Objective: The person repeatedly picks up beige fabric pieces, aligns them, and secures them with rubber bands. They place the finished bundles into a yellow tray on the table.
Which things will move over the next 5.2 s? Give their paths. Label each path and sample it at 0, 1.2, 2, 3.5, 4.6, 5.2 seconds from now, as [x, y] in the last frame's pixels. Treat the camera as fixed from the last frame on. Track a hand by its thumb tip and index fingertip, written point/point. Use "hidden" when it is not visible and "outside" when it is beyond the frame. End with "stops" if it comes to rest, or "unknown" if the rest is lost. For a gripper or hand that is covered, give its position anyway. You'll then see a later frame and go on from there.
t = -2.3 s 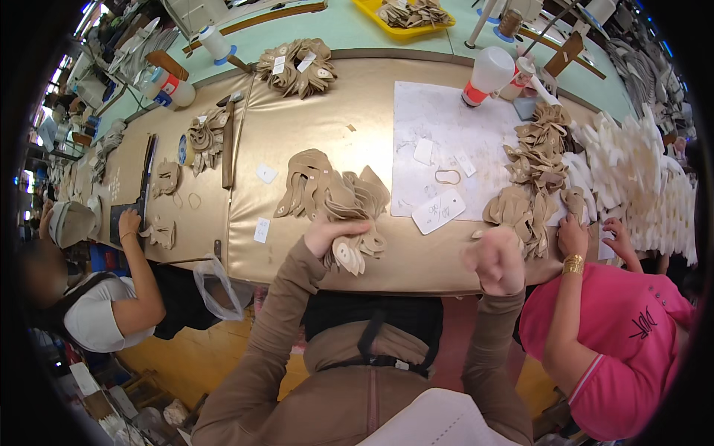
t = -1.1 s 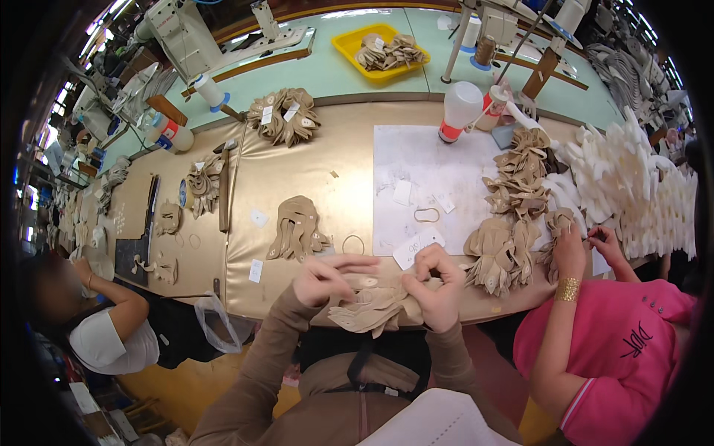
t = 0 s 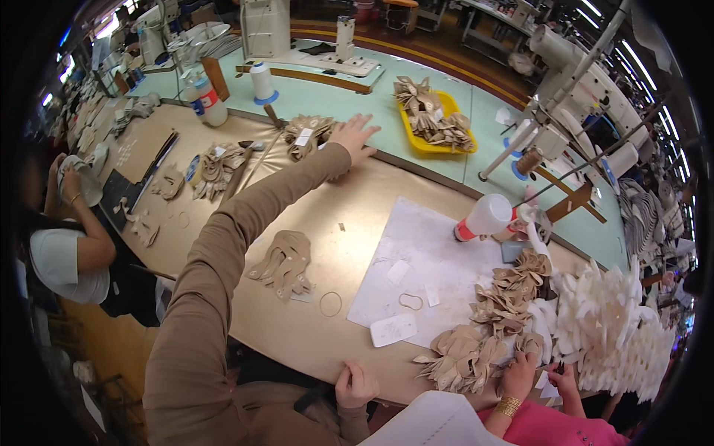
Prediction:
bundle of beige fabric pieces: [330, 133] [346, 317] [347, 327] [342, 320] [387, 356] [411, 328]
left hand: [373, 149]/[378, 124] [328, 339]/[320, 318] [338, 349]/[333, 313] [340, 349]/[341, 319] [360, 368]/[371, 344] [366, 360]/[361, 309]
right hand: [350, 365]/[348, 361] [334, 339]/[337, 337] [344, 358]/[341, 359] [339, 348]/[355, 324] [393, 358]/[409, 344] [402, 350]/[419, 330]

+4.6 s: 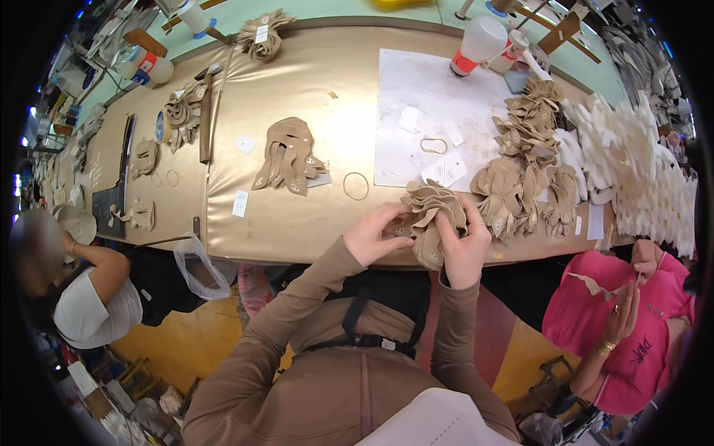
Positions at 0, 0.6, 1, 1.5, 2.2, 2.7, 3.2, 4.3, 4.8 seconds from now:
bundle of beige fabric pieces: [431, 220] [453, 176] [389, 227] [383, 207] [364, 218] [360, 228] [361, 212] [270, 219] [280, 241]
small white paper label: hidden hidden [490, 236] [476, 238] [446, 200] [420, 170] stops
left hand: [409, 240]/[411, 210] [412, 229]/[387, 171] [379, 230]/[392, 188] [379, 196]/[375, 169] [364, 219]/[362, 174] [360, 233]/[351, 190] [363, 238]/[349, 186] [257, 229]/[244, 186] [260, 253]/[254, 205]
right hand: [440, 215]/[451, 195] [448, 200]/[459, 169] [401, 231]/[410, 197] [475, 247]/[484, 237] [416, 215]/[420, 197] [375, 228]/[377, 220] [380, 225]/[382, 215] [458, 216]/[464, 183] [426, 234]/[425, 200]

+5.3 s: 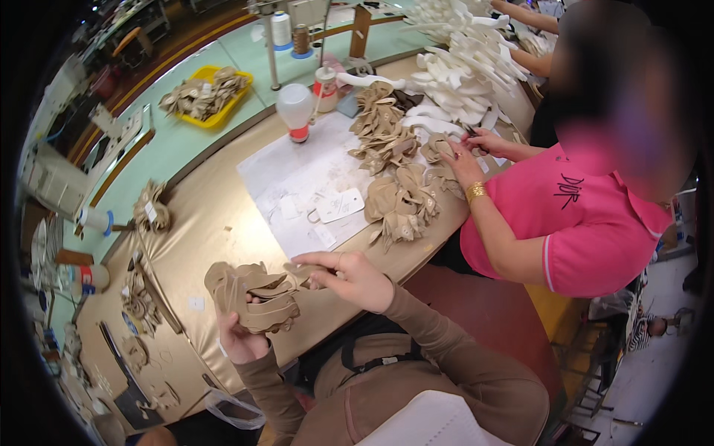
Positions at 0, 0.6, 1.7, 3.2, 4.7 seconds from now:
bundle of beige fabric pieces: [254, 297] [229, 302] [272, 426] [213, 304] [272, 267]
left hand: [230, 314]/[225, 287] [190, 331]/[191, 293] outside/[220, 431] [218, 303]/[191, 305] [277, 283]/[238, 281]
right hand: [313, 277]/[294, 259] [367, 255]/[340, 244] [550, 239]/[533, 222] [294, 224]/[282, 231] [289, 204]/[286, 214]

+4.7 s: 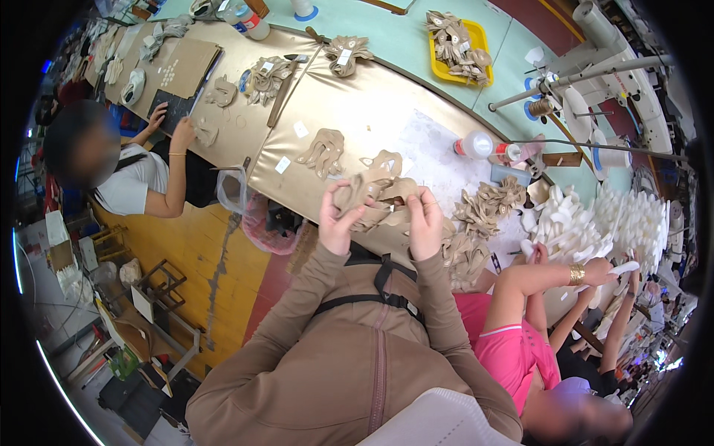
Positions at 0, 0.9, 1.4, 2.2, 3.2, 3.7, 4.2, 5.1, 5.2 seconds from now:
bundle of beige fabric pieces: [368, 201] [326, 181] [365, 178] [370, 185] [294, 177] [341, 175] [374, 182] [265, 170] [263, 173]
left hand: [361, 208]/[347, 180] [308, 181]/[309, 163] [363, 194]/[359, 166] [373, 202]/[359, 169] [293, 180]/[283, 160] [335, 181]/[334, 156] [380, 205]/[369, 168] [271, 177]/[257, 160] [269, 182]/[255, 164]
right hand: [408, 195]/[402, 194] [393, 166]/[395, 163] [384, 187]/[386, 178] [379, 212]/[386, 180] [382, 200]/[376, 195] [403, 160]/[404, 152] [385, 192]/[392, 174] [381, 197]/[377, 195] [383, 192]/[379, 190]

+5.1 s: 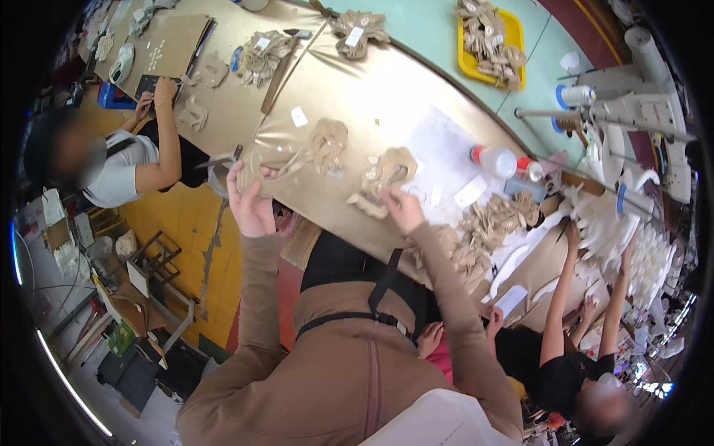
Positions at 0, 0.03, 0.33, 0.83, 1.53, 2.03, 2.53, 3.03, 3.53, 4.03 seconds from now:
bundle of beige fabric pieces: [254, 173] [252, 177] [286, 231] [377, 250] [338, 248] [271, 228] [340, 242] [364, 283] [267, 253] [219, 216]
left hand: [260, 183]/[245, 160] [258, 189]/[243, 165] [283, 237]/[268, 206] [375, 267]/[371, 230] [332, 256]/[329, 221] [266, 235]/[259, 205] [345, 259]/[341, 225] [369, 299]/[355, 264] [265, 260]/[252, 234] [217, 226]/[211, 199]
right hand: [384, 198]/[380, 194] [387, 192]/[383, 187] [406, 149]/[403, 139] [395, 270]/[398, 254] [405, 252]/[398, 239] [394, 199]/[382, 189] [389, 220]/[388, 204] [382, 282]/[379, 266] [369, 242]/[365, 237] [412, 162]/[413, 156]

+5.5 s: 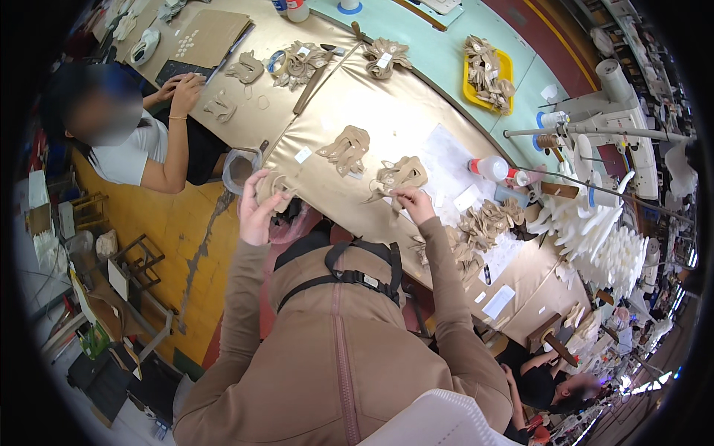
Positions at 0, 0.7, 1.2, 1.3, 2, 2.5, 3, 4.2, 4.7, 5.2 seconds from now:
bundle of beige fabric pieces: [272, 191] [367, 195] [363, 203] [361, 206] [366, 208] [366, 210] [378, 216] [398, 184] [393, 187] [412, 227]
left hand: [273, 195]/[269, 171] [365, 214]/[365, 176] [368, 227]/[356, 169] [366, 229]/[355, 169] [368, 235]/[357, 170] [353, 221]/[347, 170] [360, 244]/[372, 182] [314, 211]/[313, 189] [319, 213]/[320, 191] [400, 245]/[434, 171]
right hand: [400, 199]/[393, 192] [372, 209]/[380, 190] [371, 219]/[375, 200] [370, 219]/[373, 200] [376, 213]/[375, 201] [382, 210]/[378, 200] [366, 228]/[376, 210] [405, 178]/[409, 164] [402, 185]/[404, 175] [415, 225]/[410, 209]

